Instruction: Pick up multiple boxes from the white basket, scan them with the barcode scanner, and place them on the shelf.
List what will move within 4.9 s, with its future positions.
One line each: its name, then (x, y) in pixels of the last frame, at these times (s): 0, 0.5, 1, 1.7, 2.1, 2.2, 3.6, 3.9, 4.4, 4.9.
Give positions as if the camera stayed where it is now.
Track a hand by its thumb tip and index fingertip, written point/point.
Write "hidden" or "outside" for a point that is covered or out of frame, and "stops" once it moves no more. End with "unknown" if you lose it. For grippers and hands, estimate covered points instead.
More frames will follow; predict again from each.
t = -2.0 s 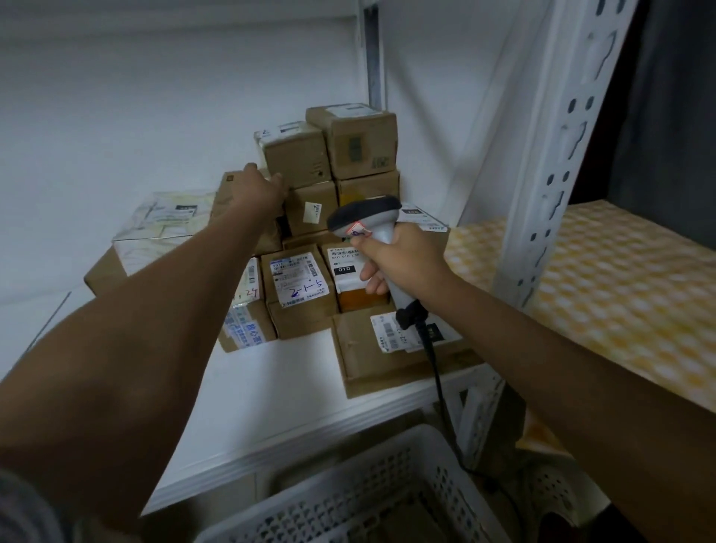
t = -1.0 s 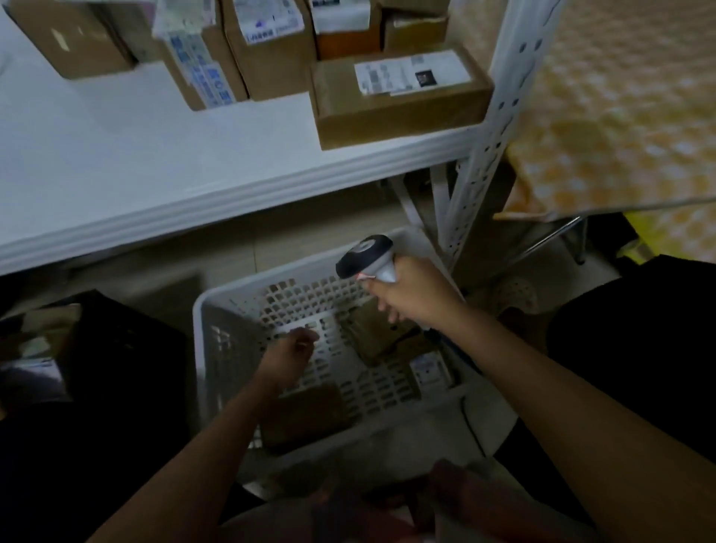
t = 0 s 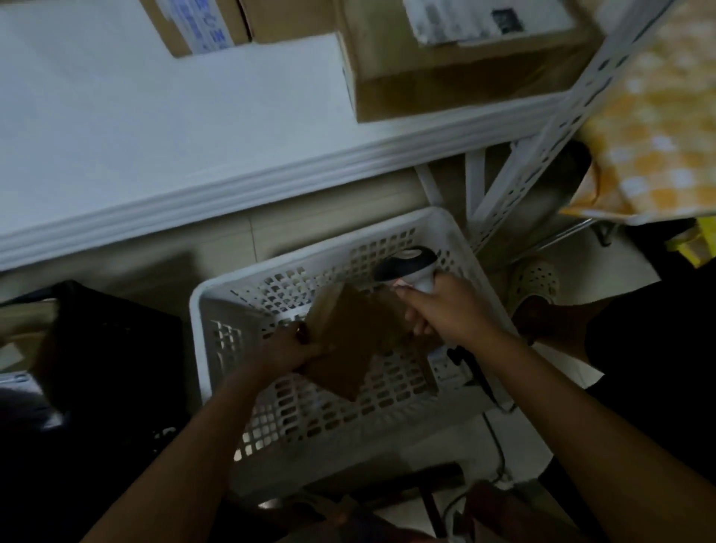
handheld barcode scanner: (411, 272) (471, 176) outside outside (315, 40) (331, 36) hidden hidden outside outside
brown cardboard box with 15H label: (345, 339) (367, 380) (78, 71) (119, 120) (118, 187) (139, 196) (172, 130) (173, 127) hidden outside
left hand: (340, 345)/(316, 335) (342, 338)/(311, 281) (162, 179)/(21, 1) (60, 93)/(70, 107) (150, 205)/(198, 214) (167, 218)/(207, 219) (207, 185)/(232, 179) (207, 187)/(231, 183) outside outside
right hand: (395, 285)/(406, 309) (434, 206)/(436, 243) outside/(405, 72) (294, 7)/(307, 58) (275, 80)/(303, 102) (289, 77)/(312, 94) unknown

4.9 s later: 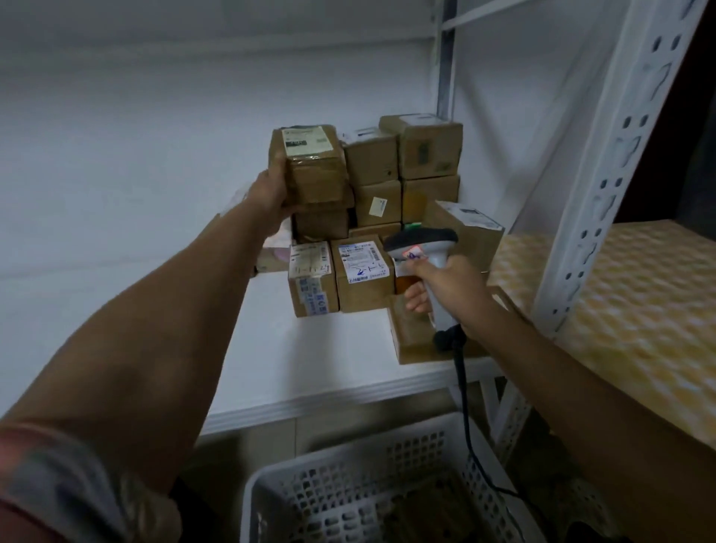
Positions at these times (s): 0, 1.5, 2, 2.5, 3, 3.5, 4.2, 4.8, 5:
handheld barcode scanner: (426, 250) (466, 459) (473, 460) (482, 461) (468, 454) (454, 455) (396, 489) (429, 474) (425, 482)
yellow-taped box with 010 label: (425, 515) (425, 515) (425, 515) (422, 520) (419, 525) (407, 515) (375, 522) (386, 521) (380, 533)
left hand: (293, 158)/(297, 174) (394, 534)/(404, 530) outside/(389, 525) unknown
right hand: (404, 263)/(408, 282) (463, 484)/(475, 497) (468, 473)/(486, 488) (484, 477)/(502, 481) (469, 468)/(485, 475) (441, 463)/(448, 483) (384, 510)/(399, 522) (415, 491)/(421, 509) (412, 503)/(419, 520)

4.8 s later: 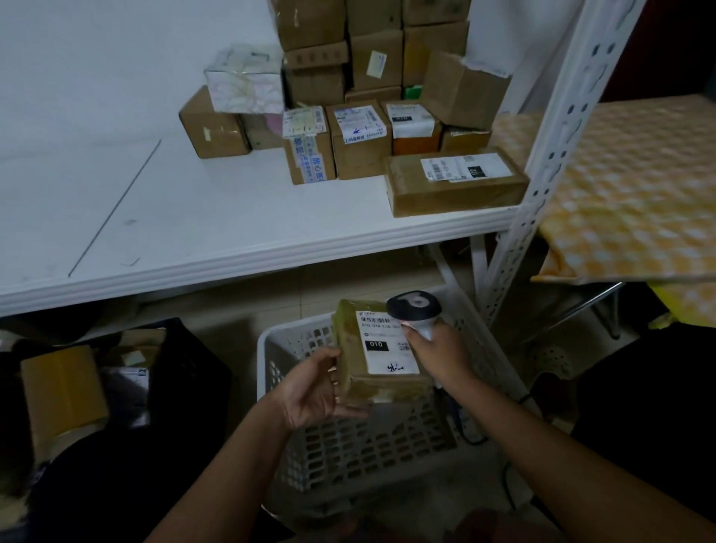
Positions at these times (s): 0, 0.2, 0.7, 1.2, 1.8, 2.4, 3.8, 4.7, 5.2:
handheld barcode scanner: (417, 312) (413, 313) (435, 173) (439, 21) (429, 23) (420, 6) (342, 72) (448, 309) (466, 309)
yellow-taped box with 010 label: (379, 352) (373, 361) (330, 254) (342, 147) (346, 134) (331, 148) (238, 27) hidden hidden
left hand: (345, 348)/(364, 356) (364, 367)/(367, 373) (310, 289)/(319, 276) (345, 174)/(336, 173) (342, 159)/(341, 158) (312, 158)/(324, 172) (223, 44)/(203, 31) (398, 379)/(408, 375) (440, 395)/(430, 388)
right hand: (405, 325)/(409, 340) (401, 327)/(407, 342) (417, 202)/(427, 224) (408, 55)/(418, 97) (402, 47)/(408, 82) (385, 31)/(392, 69) (327, 83)/(336, 111) (445, 323)/(463, 333) (470, 315)/(477, 323)

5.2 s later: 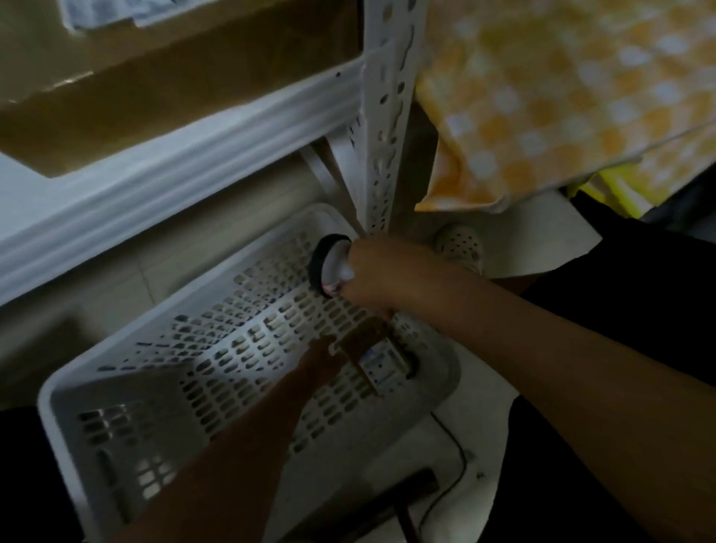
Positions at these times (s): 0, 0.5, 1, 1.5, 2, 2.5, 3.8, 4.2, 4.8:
handheld barcode scanner: (333, 265) (331, 254) (329, 246) (299, 258) outside hidden hidden hidden hidden
small brown box with blue-and-white label: (377, 357) (383, 359) (383, 356) (297, 367) (31, 492) hidden hidden hidden hidden
left hand: (343, 349)/(332, 337) (367, 340)/(352, 330) (377, 347)/(345, 328) (272, 366)/(274, 368) outside/(37, 451) unknown
right hand: (340, 278)/(355, 280) (340, 267)/(348, 265) (335, 259)/(345, 249) (283, 283)/(327, 286) outside unknown

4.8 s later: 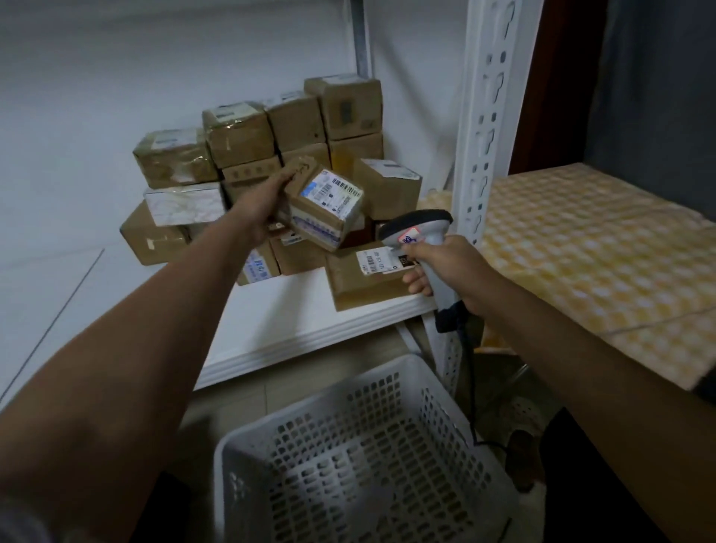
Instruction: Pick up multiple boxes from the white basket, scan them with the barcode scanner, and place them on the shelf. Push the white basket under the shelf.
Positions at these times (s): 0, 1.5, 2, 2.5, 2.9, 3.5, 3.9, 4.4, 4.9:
handheld barcode scanner: (423, 234) (401, 295) (402, 413) (401, 415) (384, 390) (367, 396) (366, 395) (297, 405) (195, 468)
small brown box with blue-and-white label: (319, 205) (342, 200) stops
white plastic basket: (358, 470) (358, 470) (357, 497) (341, 466) (322, 399) (319, 382) (316, 377) (330, 382) (330, 382)
left hand: (296, 172)/(300, 190) (318, 291)/(305, 264) outside outside/(363, 537) (311, 437)/(321, 423) (277, 434)/(268, 434) (270, 406)/(271, 394) (251, 500)/(248, 486) outside
right hand: (402, 247)/(405, 265) (382, 312)/(388, 330) (389, 432)/(397, 447) (387, 432)/(394, 446) (372, 402)/(380, 418) (356, 408)/(366, 428) (355, 406)/(361, 420) (286, 424)/(293, 437) (182, 493)/(197, 508)

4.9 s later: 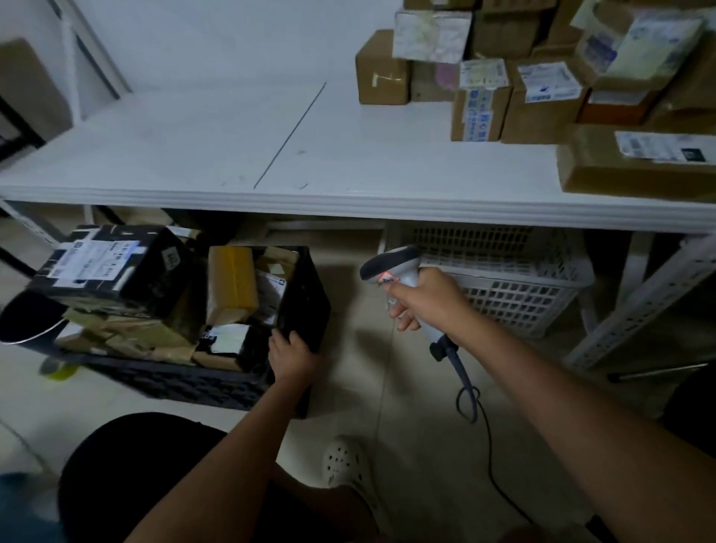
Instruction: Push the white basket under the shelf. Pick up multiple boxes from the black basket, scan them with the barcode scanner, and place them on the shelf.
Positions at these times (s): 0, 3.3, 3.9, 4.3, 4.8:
handheld barcode scanner: (397, 271) (713, 305) (659, 206) (526, 254) (494, 282)
black plastic basket: (190, 330) (357, 375) (391, 433) stops
black box with white shipping label: (112, 269) (112, 269) (112, 269) (389, 327) (413, 329)
left hand: (316, 352)/(290, 332) (561, 412)/(532, 403) (597, 344)/(598, 307) (329, 287)/(314, 292) (363, 312)/(354, 285)
right hand: (384, 284)/(391, 300) (691, 319)/(692, 323) (625, 230)/(619, 256) (500, 276)/(507, 289) (472, 300)/(473, 313)

